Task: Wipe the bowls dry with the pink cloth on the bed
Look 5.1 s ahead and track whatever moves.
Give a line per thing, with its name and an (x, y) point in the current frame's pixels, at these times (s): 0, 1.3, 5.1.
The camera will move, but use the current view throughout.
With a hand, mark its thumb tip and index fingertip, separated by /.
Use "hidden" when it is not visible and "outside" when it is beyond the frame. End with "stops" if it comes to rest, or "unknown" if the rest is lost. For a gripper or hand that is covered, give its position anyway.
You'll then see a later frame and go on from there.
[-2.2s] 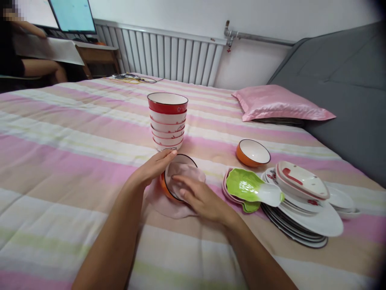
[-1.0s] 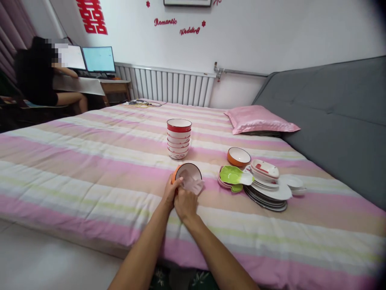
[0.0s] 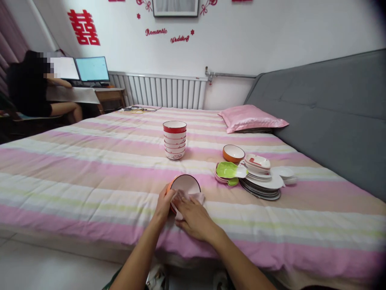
orange bowl with white interior: (185, 188) (191, 187) (196, 183)
pink cloth: (188, 200) (193, 199) (196, 195)
left hand: (176, 189)/(179, 182) (186, 178)/(184, 181) (196, 182)/(189, 185)
right hand: (176, 223)/(172, 199) (196, 214)/(185, 197) (197, 206)/(193, 205)

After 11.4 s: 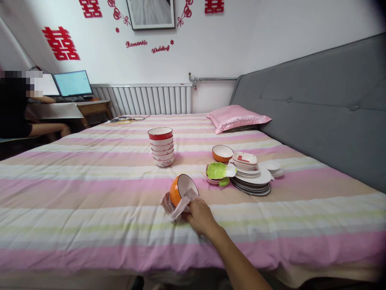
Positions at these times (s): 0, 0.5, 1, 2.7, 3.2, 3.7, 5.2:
pink cloth: (180, 205) (180, 205) (185, 203) (177, 206) (182, 202) (173, 209) (182, 205)
right hand: (186, 213)/(184, 211) (188, 214)/(184, 213) (188, 214)/(183, 213) (185, 213)/(178, 210) (186, 213)/(176, 210) (180, 217)/(168, 205) (178, 211)/(174, 206)

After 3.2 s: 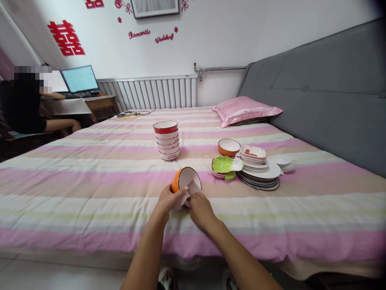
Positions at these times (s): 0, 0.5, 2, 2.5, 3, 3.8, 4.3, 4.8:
orange bowl with white interior: (186, 183) (184, 184) (187, 185) (187, 184) (187, 184) (182, 185) (180, 191) (187, 185)
pink cloth: (188, 194) (179, 201) (188, 197) (185, 203) (184, 203) (183, 195) (180, 198) (184, 198)
left hand: (189, 188)/(184, 187) (180, 185)/(178, 185) (190, 186)/(179, 186) (189, 184)/(182, 188) unknown
right hand: (191, 204)/(182, 201) (185, 208)/(174, 196) (183, 203)/(180, 198) (185, 196)/(181, 190) (180, 207)/(175, 198) (187, 202)/(178, 199) (185, 207)/(175, 201) (186, 211)/(176, 199)

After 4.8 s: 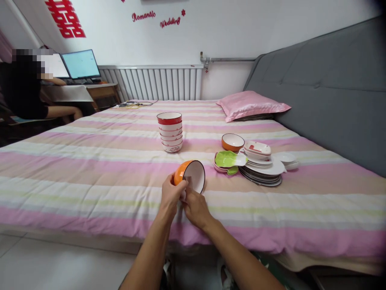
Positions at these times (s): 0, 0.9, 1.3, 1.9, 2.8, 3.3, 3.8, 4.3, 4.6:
orange bowl with white interior: (190, 176) (181, 179) (186, 178) (181, 177) (182, 177) (180, 177) (189, 173) (181, 175) (180, 175)
left hand: (186, 182)/(183, 174) (176, 176)/(175, 173) (178, 177)/(177, 177) (176, 175)/(174, 172) (175, 176)/(174, 173) (176, 175)/(173, 172) (187, 179)/(180, 170) (175, 176)/(173, 172) (172, 174)/(171, 174)
right hand: (187, 201)/(178, 189) (184, 197)/(174, 187) (186, 207)/(171, 186) (185, 194)/(177, 184) (183, 202)/(170, 189) (181, 194)/(174, 187) (187, 199)/(176, 188) (185, 192)/(175, 184) (184, 194)/(173, 185)

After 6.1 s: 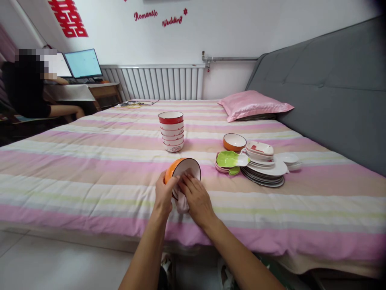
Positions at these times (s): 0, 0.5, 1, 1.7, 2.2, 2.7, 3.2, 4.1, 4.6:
left hand: (178, 176)/(177, 170) (179, 176)/(177, 170) (178, 176)/(175, 171) (177, 176)/(175, 173) (174, 174)/(173, 172) (185, 178)/(179, 169) (178, 177)/(175, 172) (186, 179)/(179, 169) (176, 177)/(174, 171)
right hand: (185, 193)/(179, 181) (184, 193)/(179, 181) (184, 196)/(176, 186) (181, 201)/(170, 187) (184, 192)/(176, 185) (186, 202)/(173, 186) (182, 198)/(171, 185) (187, 204)/(176, 187) (184, 193)/(175, 186)

